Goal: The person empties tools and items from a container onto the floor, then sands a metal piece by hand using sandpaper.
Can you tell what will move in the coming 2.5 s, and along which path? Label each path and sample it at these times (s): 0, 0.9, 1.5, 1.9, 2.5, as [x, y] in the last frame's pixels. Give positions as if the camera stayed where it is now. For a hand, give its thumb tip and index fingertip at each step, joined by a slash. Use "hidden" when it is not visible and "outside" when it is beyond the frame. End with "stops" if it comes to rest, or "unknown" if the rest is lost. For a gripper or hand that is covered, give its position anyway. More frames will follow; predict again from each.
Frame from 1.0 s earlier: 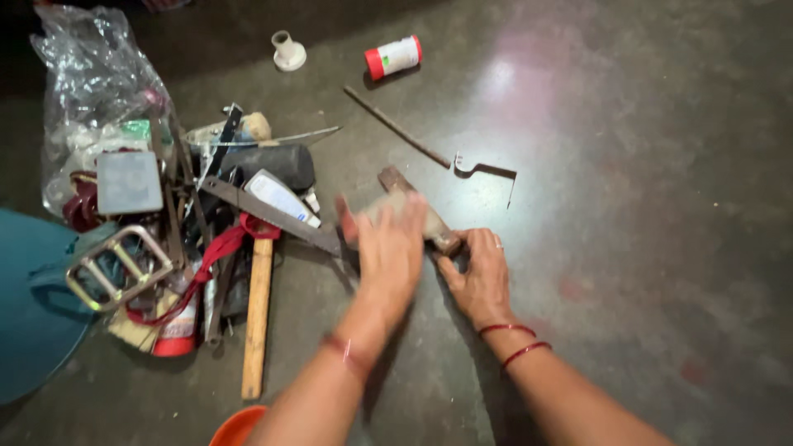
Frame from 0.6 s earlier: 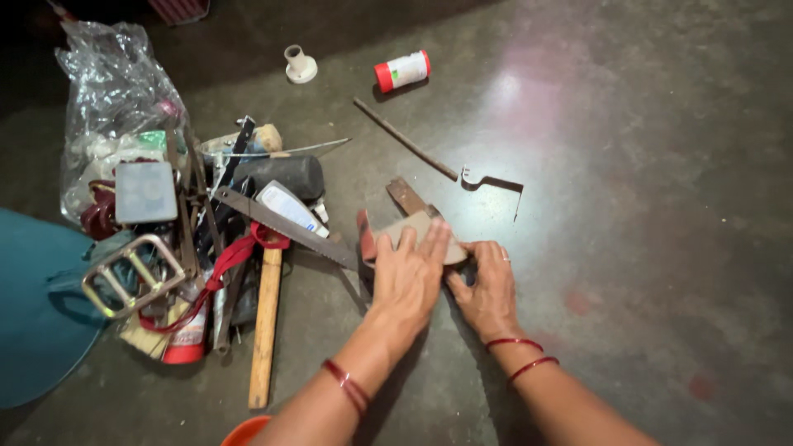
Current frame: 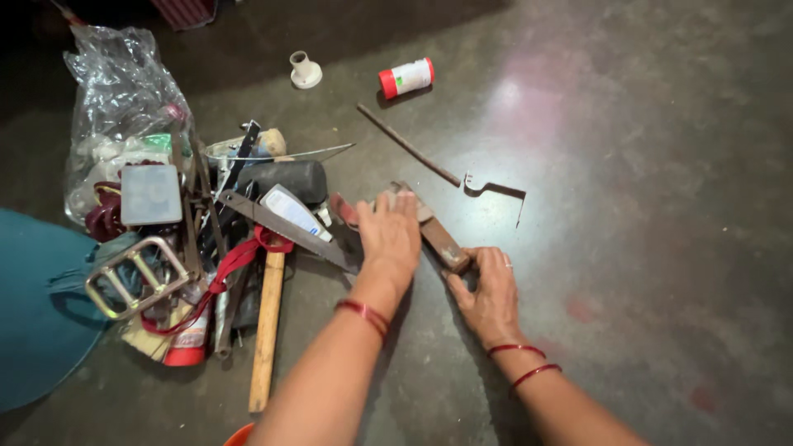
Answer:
sandpaper sheet: [378, 211] [402, 217] [372, 198] [362, 224] [392, 227]
left hand: [407, 223]/[408, 194] [430, 239]/[432, 201] [398, 206]/[400, 189] [382, 224]/[399, 189] [413, 249]/[428, 209]
right hand: [451, 272]/[468, 254] [449, 275]/[466, 255] [446, 270]/[464, 251] [447, 276]/[451, 246] [446, 270]/[466, 232]

